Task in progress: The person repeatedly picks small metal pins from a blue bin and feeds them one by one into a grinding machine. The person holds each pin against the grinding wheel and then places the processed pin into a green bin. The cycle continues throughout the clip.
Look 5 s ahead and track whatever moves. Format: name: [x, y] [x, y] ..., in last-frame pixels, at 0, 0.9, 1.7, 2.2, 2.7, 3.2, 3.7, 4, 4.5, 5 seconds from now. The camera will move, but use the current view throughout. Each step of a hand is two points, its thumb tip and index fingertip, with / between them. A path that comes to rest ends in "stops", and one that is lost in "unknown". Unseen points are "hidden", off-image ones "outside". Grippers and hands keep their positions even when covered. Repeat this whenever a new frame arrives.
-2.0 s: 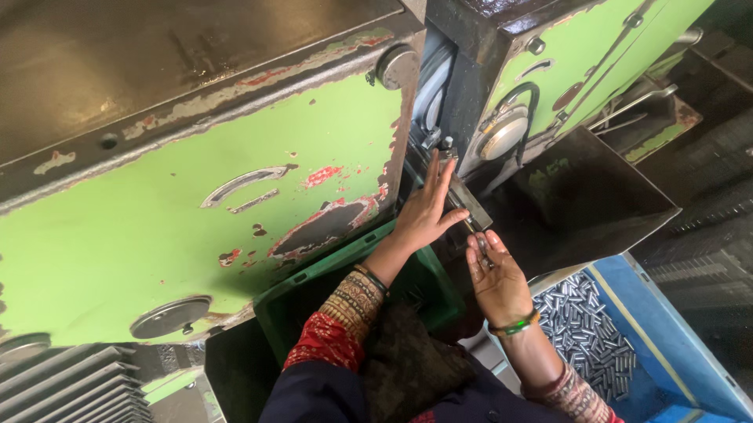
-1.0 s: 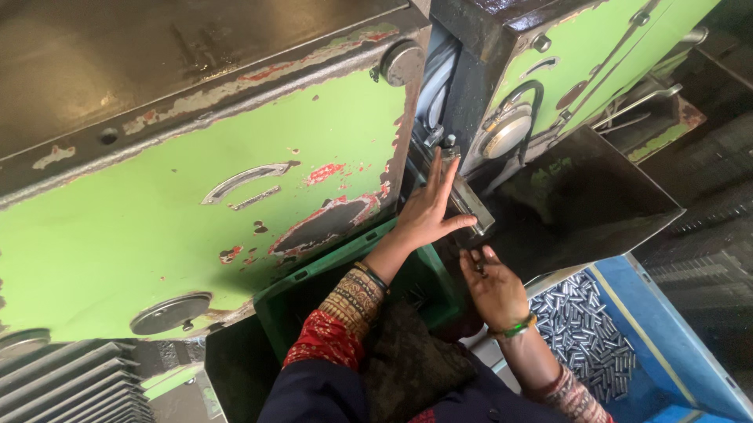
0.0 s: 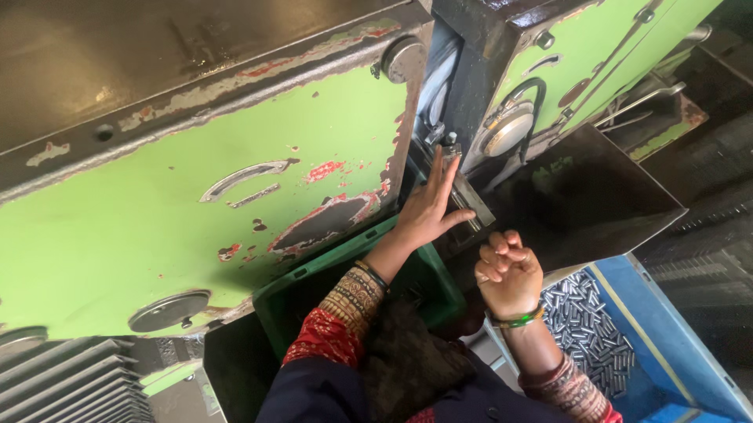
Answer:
handful of metal pins: hidden hidden hidden hidden hidden hidden [567, 331] [604, 346] [578, 340] [480, 261]
left hand: [475, 216]/[452, 153] [475, 221]/[453, 152] [459, 196]/[451, 156] [472, 213]/[454, 150] [458, 199]/[440, 151] [451, 189]/[441, 153] [446, 182]/[441, 153] [445, 182]/[441, 153] [459, 188]/[441, 148] [473, 235]/[438, 148]
right hand: [511, 251]/[515, 245] [507, 246]/[511, 252] [522, 331]/[554, 297] [527, 338]/[549, 299] [532, 341]/[540, 306] [542, 329]/[532, 307] [554, 321]/[566, 315] [621, 318]/[603, 313] [589, 328]/[581, 313] [489, 240]/[475, 244]

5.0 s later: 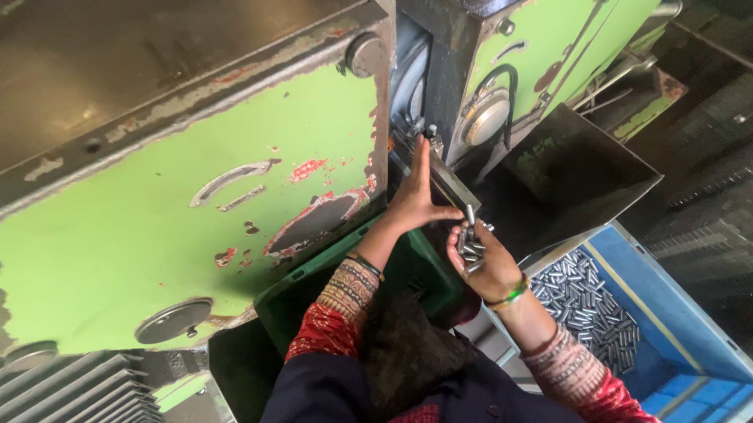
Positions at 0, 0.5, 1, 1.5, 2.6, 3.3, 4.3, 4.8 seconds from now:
handful of metal pins: [472, 244] [464, 254] [460, 261] [472, 254] [477, 267] [476, 262] stops
left hand: [462, 219]/[420, 137] [451, 188]/[424, 139] [461, 215]/[428, 143] [463, 217]/[429, 142] [462, 204]/[433, 144] [464, 213]/[434, 145] [464, 217]/[433, 147] [456, 197]/[434, 148]
right hand: [479, 223]/[465, 228] [467, 229]/[450, 230] [471, 224]/[452, 242] [483, 221]/[463, 229] [482, 247]/[470, 235] [488, 238]/[471, 231] [480, 226]/[474, 228] [493, 252]/[465, 234]

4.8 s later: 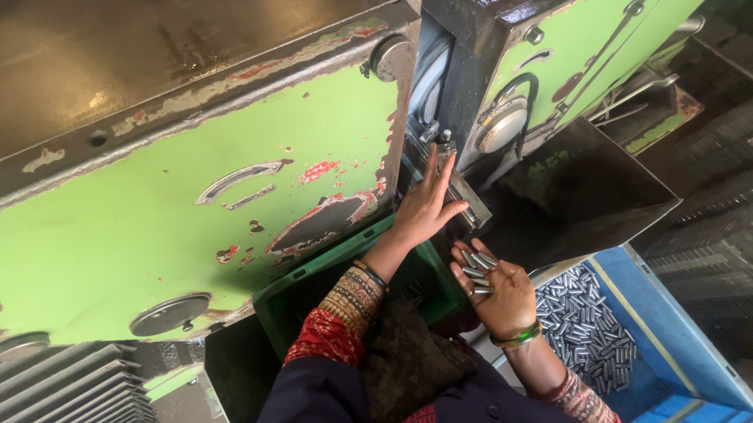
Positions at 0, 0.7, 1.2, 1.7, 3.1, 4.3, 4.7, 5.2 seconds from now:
handful of metal pins: [478, 270] [478, 267] [480, 268] [477, 271] [468, 262] [478, 231] hidden hidden
left hand: [467, 205]/[448, 153] [473, 218]/[446, 150] [465, 200]/[448, 154] [471, 213]/[447, 152] [472, 217]/[447, 152] [466, 204]/[449, 154] [474, 232]/[448, 150] [470, 222]/[445, 152]
right hand: [501, 262]/[473, 242] [472, 262]/[455, 248] [487, 237]/[484, 238] [481, 255]/[469, 243] [480, 254]/[471, 251] [488, 239]/[486, 231] [482, 230]/[483, 229] [575, 291]/[567, 291]

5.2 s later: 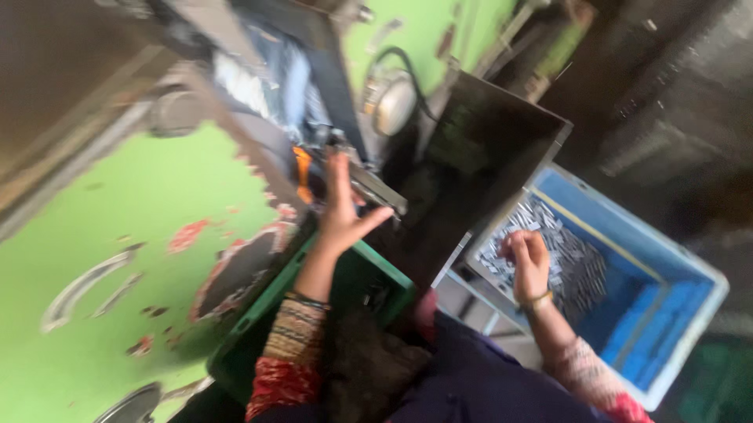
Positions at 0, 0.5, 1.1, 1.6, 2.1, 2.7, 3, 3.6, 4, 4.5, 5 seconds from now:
handful of metal pins: hidden hidden hidden hidden [538, 270] [572, 270] [553, 268] [436, 254] [406, 245] [408, 251] [403, 246]
left hand: [388, 210]/[339, 152] [368, 201]/[326, 149] [361, 193]/[328, 152] [351, 186]/[327, 154] [340, 180]/[326, 155] [333, 178]/[325, 158] [332, 179]/[325, 159] [373, 207]/[320, 158] [382, 220]/[320, 157] [375, 209]/[320, 153] [383, 220]/[322, 153]
right hand: [518, 235]/[513, 237] [501, 277]/[524, 234] [506, 281]/[512, 248] [509, 281]/[519, 253] [520, 276]/[531, 256] [574, 243]/[560, 242] [558, 246]/[544, 243] [441, 236]/[425, 232] [415, 221]/[401, 223] [415, 231]/[400, 224] [407, 221]/[395, 223]

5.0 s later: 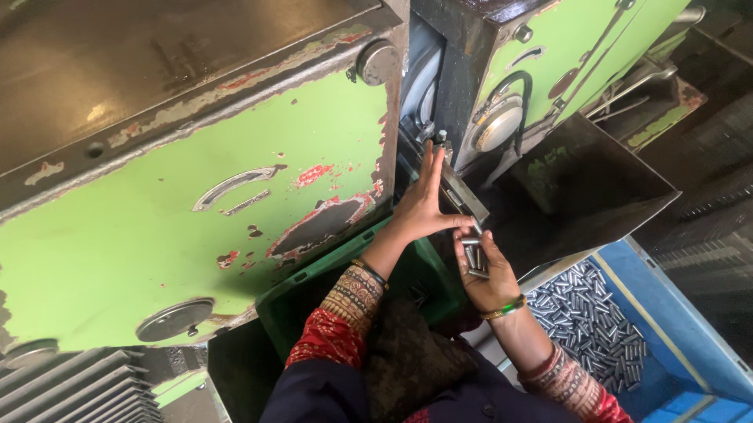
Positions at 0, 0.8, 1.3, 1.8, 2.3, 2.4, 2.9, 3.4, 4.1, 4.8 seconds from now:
left hand: [471, 224]/[436, 144] [470, 231]/[440, 147] [468, 217]/[437, 148] [466, 217]/[439, 149] [471, 233]/[442, 148] [472, 233]/[442, 148] [471, 217]/[443, 150] [470, 226]/[441, 151] [464, 200]/[444, 151] [471, 218]/[443, 150]
right hand: [487, 234]/[474, 233] [484, 233]/[479, 230] [472, 271]/[460, 254] [490, 238]/[475, 228] [491, 244]/[479, 229] [488, 243]/[480, 229] [483, 257]/[471, 243] [484, 235]/[481, 233] [491, 245]/[481, 239] [484, 245]/[472, 244]

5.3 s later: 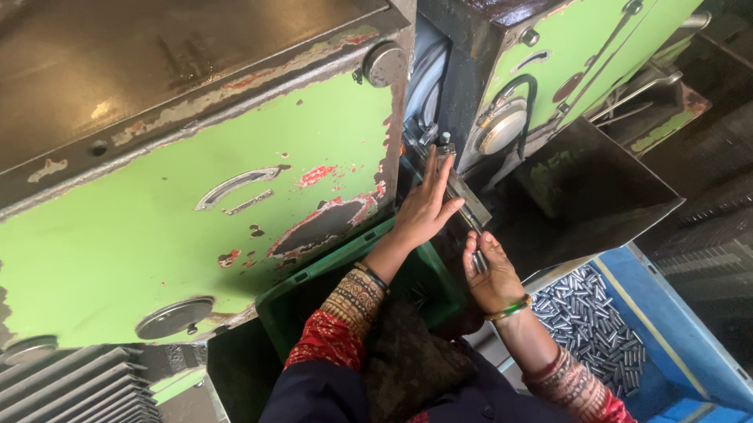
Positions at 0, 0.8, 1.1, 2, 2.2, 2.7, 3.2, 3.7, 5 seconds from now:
handful of metal pins: [479, 258] [481, 257] [471, 254] [466, 258] [474, 243] [476, 231] hidden hidden hidden
left hand: [469, 207]/[446, 151] [469, 208]/[446, 152] [473, 227]/[444, 151] [473, 220]/[445, 150] [470, 210]/[444, 151] [472, 221]/[446, 150] [470, 226]/[444, 151] [451, 207]/[432, 148] [440, 188]/[434, 152]
right hand: [488, 237]/[484, 236] [489, 237]/[486, 236] [489, 243]/[481, 240] [480, 254]/[466, 248] [485, 253]/[474, 241] [484, 232]/[485, 230] [574, 286]/[573, 284] [516, 314]/[549, 282] [531, 308]/[552, 282]

